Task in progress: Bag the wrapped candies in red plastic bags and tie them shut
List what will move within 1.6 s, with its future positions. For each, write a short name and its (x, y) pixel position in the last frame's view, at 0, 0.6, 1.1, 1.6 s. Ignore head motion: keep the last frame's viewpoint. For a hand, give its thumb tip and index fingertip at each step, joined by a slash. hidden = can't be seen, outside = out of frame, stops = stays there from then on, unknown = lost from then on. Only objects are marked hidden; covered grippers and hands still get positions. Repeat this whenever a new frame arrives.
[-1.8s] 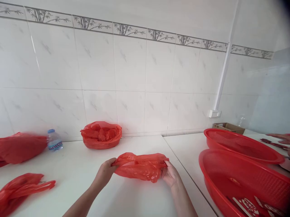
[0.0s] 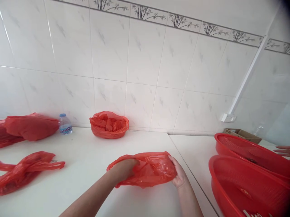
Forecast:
open red plastic bag: (145, 169) (147, 174) (150, 178) (150, 173)
right hand: (167, 156)/(166, 157) (156, 158)/(155, 161) (154, 173)/(154, 164) (162, 157)/(159, 159)

